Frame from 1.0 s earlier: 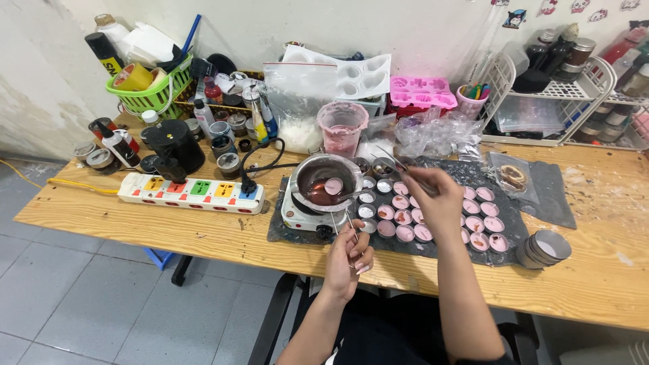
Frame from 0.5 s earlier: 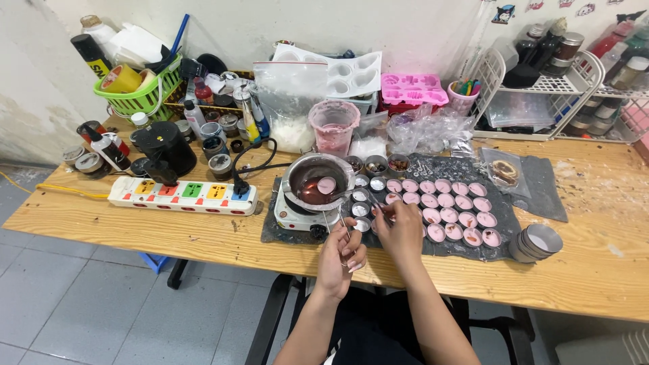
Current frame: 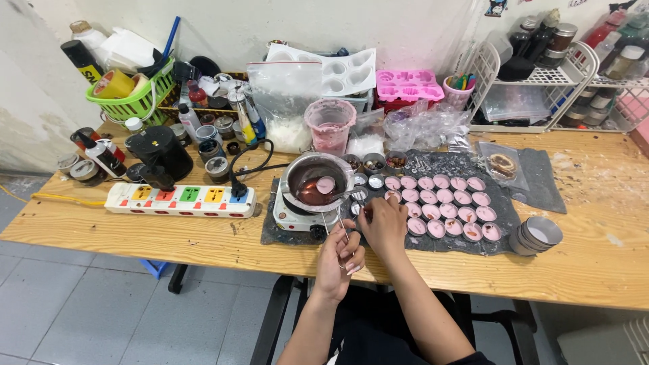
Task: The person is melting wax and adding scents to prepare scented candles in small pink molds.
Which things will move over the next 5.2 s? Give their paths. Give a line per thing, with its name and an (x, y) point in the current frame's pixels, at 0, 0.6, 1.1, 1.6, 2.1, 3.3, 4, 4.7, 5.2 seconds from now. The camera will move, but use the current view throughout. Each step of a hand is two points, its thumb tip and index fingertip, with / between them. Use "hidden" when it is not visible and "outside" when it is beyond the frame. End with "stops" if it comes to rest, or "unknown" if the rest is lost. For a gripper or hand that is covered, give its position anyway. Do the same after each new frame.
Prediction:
metal stirring spoon: (341, 195) (332, 193) (341, 187) (328, 171) (329, 179) (333, 184) (338, 177) stops
left hand: (341, 230)/(354, 227) (353, 227)/(364, 228) (359, 222)/(371, 223) (358, 222)/(370, 222) (357, 222)/(370, 225) (349, 221)/(363, 223) (340, 221)/(361, 225) (321, 220)/(353, 226) (323, 221)/(356, 226)
right hand: (361, 210)/(368, 212) (346, 191)/(341, 183) (359, 169)/(351, 175) (363, 164)/(356, 162) (349, 192)/(343, 184) (353, 202)/(346, 191) (355, 194)/(349, 185) (351, 200)/(345, 190) (354, 200)/(348, 189)

